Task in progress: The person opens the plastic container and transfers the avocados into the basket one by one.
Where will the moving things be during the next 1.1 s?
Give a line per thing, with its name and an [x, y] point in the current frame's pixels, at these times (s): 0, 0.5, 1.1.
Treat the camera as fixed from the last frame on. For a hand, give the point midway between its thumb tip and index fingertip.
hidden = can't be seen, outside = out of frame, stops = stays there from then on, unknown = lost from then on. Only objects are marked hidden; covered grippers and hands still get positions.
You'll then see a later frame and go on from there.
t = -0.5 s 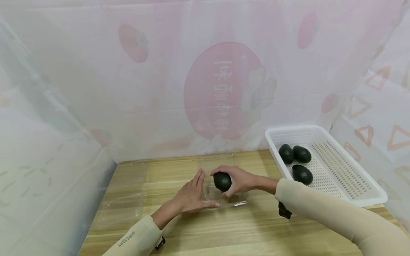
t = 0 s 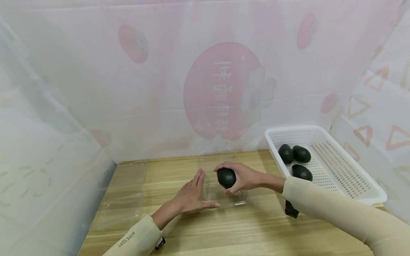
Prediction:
dark green avocado: [226, 178] [232, 173] [246, 164]
right hand: [214, 181] [219, 176] [232, 167]

